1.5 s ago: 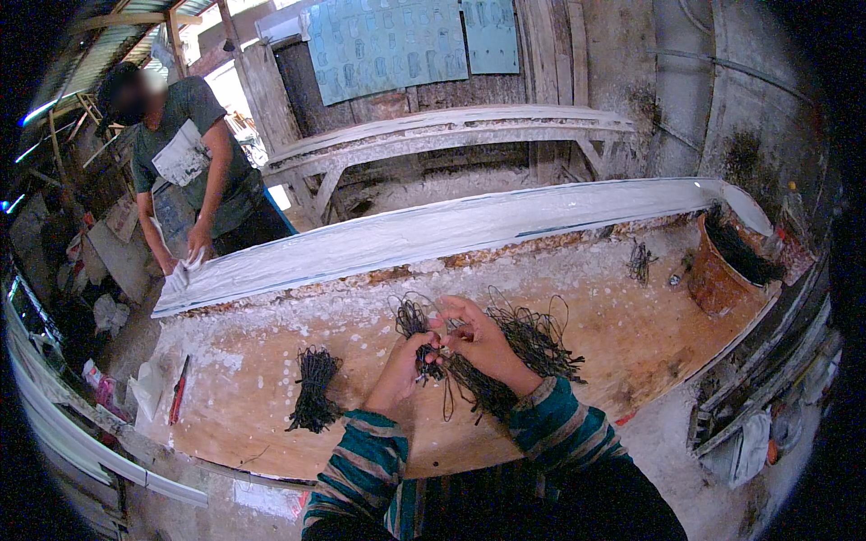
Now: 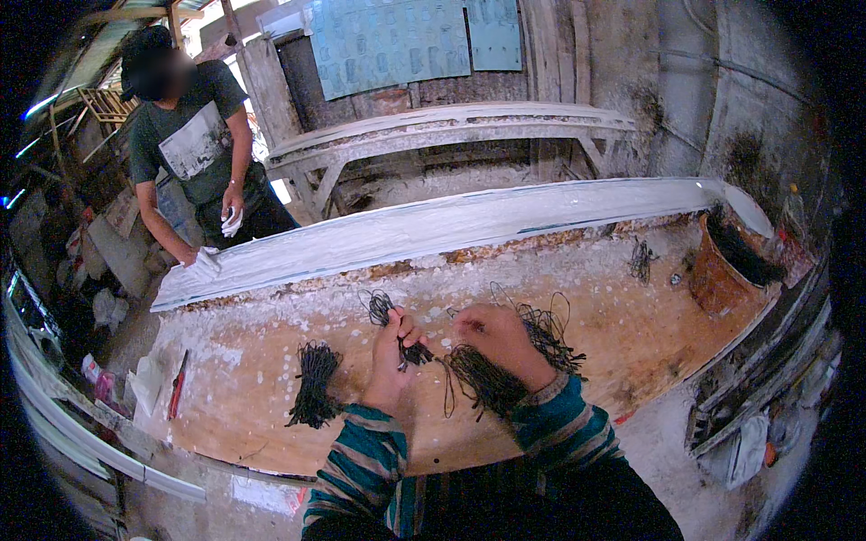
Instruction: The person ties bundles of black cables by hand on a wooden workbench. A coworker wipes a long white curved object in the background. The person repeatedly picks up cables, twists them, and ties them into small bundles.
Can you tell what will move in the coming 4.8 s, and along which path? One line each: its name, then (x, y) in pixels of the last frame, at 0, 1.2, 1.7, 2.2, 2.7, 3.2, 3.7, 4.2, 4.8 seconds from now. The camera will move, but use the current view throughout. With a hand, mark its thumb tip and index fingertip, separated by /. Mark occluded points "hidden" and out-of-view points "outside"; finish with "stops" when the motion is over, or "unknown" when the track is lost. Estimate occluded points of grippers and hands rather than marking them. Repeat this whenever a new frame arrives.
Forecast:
small bundle of black cable loops: (396, 333) (407, 335) (425, 337) (432, 341) (417, 335) (412, 333) (415, 333) (416, 334) (432, 338)
single black cable loop: hidden hidden hidden hidden (499, 300) (501, 304) (492, 283) (446, 314) hidden
left hand: (390, 311)/(404, 314) (407, 313)/(426, 315) (422, 324)/(439, 336) (432, 327)/(445, 334) (418, 318)/(433, 330) (394, 311)/(422, 324) (404, 312)/(428, 325) (419, 316)/(429, 326) (448, 329)/(449, 324)
right hand: (462, 329)/(460, 320) (463, 323)/(447, 302) (449, 343)/(430, 322) (449, 340)/(436, 323) (455, 327)/(449, 313) (500, 322)/(507, 294) (490, 298)/(492, 285) (447, 331)/(447, 319) (440, 345)/(445, 325)

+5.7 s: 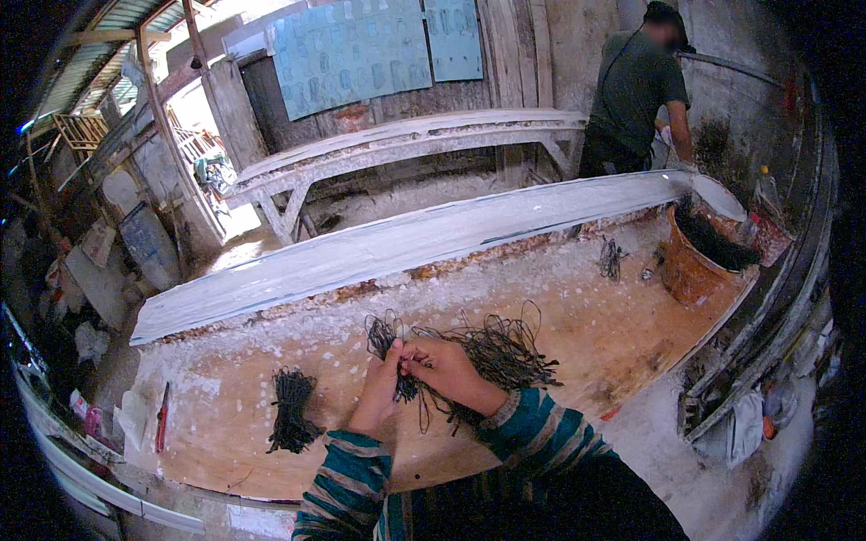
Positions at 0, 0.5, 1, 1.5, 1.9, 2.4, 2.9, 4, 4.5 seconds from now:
small bundle of black cable loops: (391, 357) (392, 358) (380, 355) (380, 353) (383, 356) (393, 358) (437, 377) (369, 354) (401, 362)
left hand: (396, 343)/(408, 349) (397, 345)/(407, 353) (376, 335)/(388, 344) (379, 334)/(393, 344) (382, 335)/(395, 345) (395, 341)/(408, 350) (456, 377)/(462, 364) (373, 333)/(378, 359) (413, 353)/(417, 347)
right hand: (408, 364)/(403, 358) (408, 365)/(411, 361) (455, 331)/(456, 322) (528, 306)/(542, 306) (535, 313)/(545, 307) (534, 289)/(536, 294) (464, 357)/(471, 361) (491, 354)/(490, 345) (466, 346)/(470, 343)

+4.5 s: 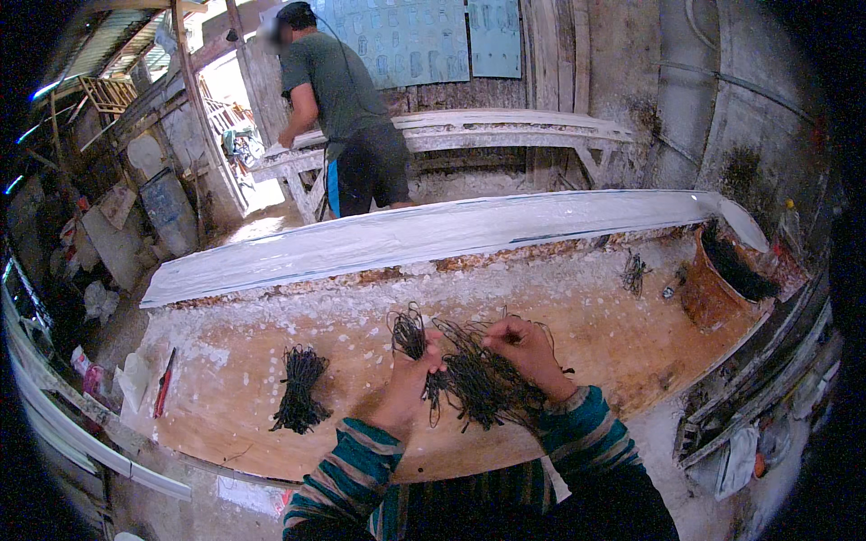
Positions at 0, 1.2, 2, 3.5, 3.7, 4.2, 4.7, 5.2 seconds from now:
small bundle of black cable loops: (419, 352) (413, 348) (447, 364) (381, 338) (384, 339) (426, 354) (432, 356) (391, 341)
left hand: (433, 344)/(437, 339) (410, 328)/(421, 341) (459, 357)/(464, 375) (370, 313)/(389, 332) (377, 315)/(394, 334) (434, 337)/(443, 347) (437, 340)/(446, 353) (388, 320)/(403, 333)
right hand: (487, 343)/(491, 341) (461, 374)/(456, 365) (471, 366)/(467, 357) (499, 352)/(506, 330) (502, 359)/(505, 332) (481, 355)/(488, 345) (463, 376)/(463, 373) (487, 353)/(491, 346)

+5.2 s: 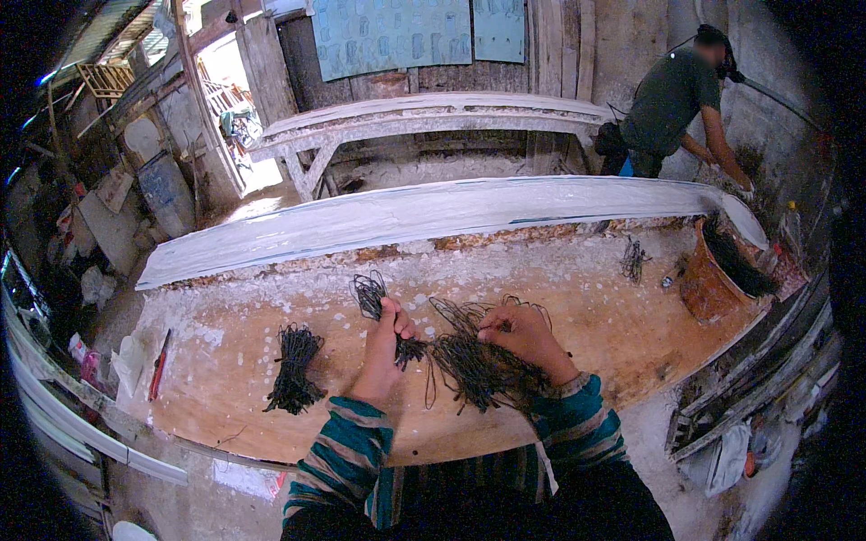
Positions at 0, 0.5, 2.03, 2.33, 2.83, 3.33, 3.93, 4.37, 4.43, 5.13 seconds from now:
small bundle of black cable loops: (387, 321) (395, 323) (447, 350) (413, 329) (394, 322) (407, 325) (449, 346) (418, 333) (409, 327) (391, 320)
left hand: (384, 299)/(399, 313) (397, 302)/(410, 319) (470, 352)/(472, 355) (427, 316)/(431, 319) (402, 304)/(408, 305) (417, 313)/(425, 311) (479, 360)/(476, 332) (437, 323)/(433, 332) (426, 316)/(423, 325) (399, 305)/(402, 309)
right hand: (484, 335)/(487, 327) (491, 323)/(492, 309) (469, 345)/(462, 340) (504, 302)/(505, 301) (489, 323)/(494, 310) (514, 296)/(516, 303) (473, 332)/(473, 342) (482, 331)/(475, 320) (484, 335)/(476, 322) (496, 369)/(486, 351)

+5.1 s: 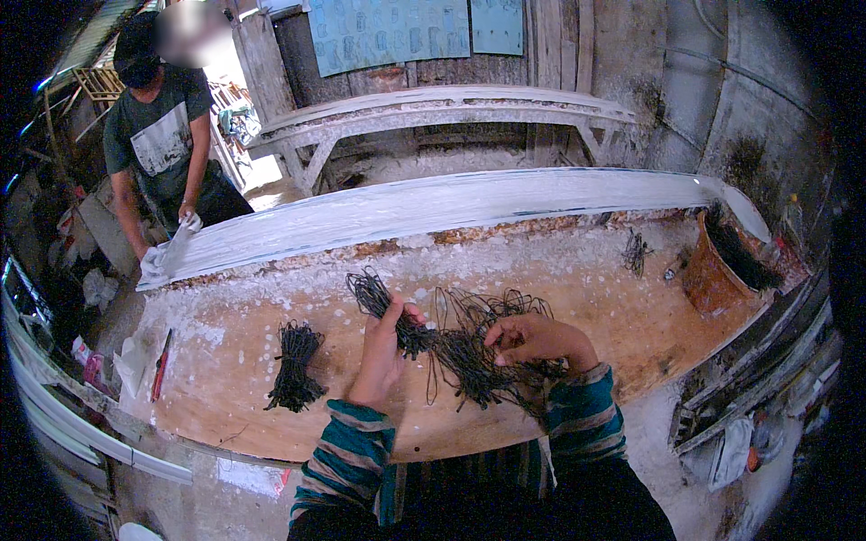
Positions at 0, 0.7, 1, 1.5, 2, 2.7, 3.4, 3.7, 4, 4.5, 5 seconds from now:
small bundle of black cable loops: (391, 315) (442, 338) (442, 337) (461, 349) (444, 341) (390, 317) (438, 337) (443, 339) (446, 338) (416, 333) (402, 326)
left hand: (399, 300)/(402, 303) (459, 331)/(468, 325) (465, 338)/(466, 323) (493, 362)/(490, 348) (460, 333)/(462, 341) (394, 295)/(406, 305) (454, 328)/(463, 324) (464, 335)/(473, 331) (467, 336)/(477, 333) (431, 319)/(432, 332) (411, 303)/(413, 330)
right hand: (498, 363)/(488, 345) (508, 306)/(506, 301) (505, 317)/(501, 313) (487, 324)/(483, 318) (496, 308)/(493, 298) (502, 323)/(507, 307) (482, 322)/(482, 316) (469, 339)/(459, 331) (466, 343)/(461, 329) (515, 291)/(520, 290) (518, 316)/(523, 306)

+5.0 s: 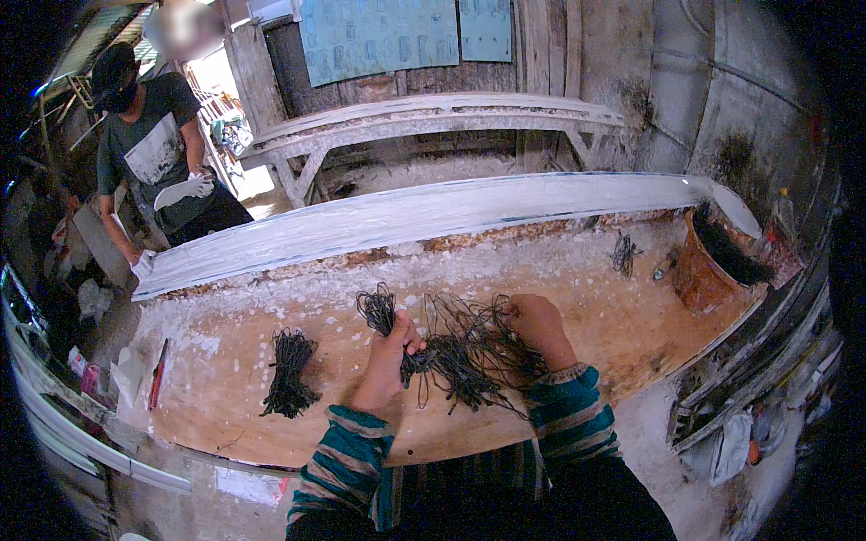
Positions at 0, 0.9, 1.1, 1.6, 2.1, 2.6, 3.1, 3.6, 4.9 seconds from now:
small bundle of black cable loops: (392, 333) (405, 334) (406, 334) (402, 332) (383, 328) (426, 341) (425, 342) (369, 320) (441, 345)
left hand: (401, 310)/(403, 336) (427, 324)/(425, 310) (432, 328)/(427, 312) (406, 314)/(415, 327) (383, 307)/(392, 316) (441, 333)/(446, 328) (437, 327)/(442, 339) (366, 301)/(377, 311) (463, 351)/(461, 335)
right hand: (508, 320)/(512, 310) (469, 328)/(473, 316) (455, 341)/(460, 329) (451, 353)/(449, 339) (467, 329)/(470, 316) (458, 347)/(464, 338) (449, 351)/(444, 347) (460, 351)/(463, 332) (464, 327)/(465, 330)

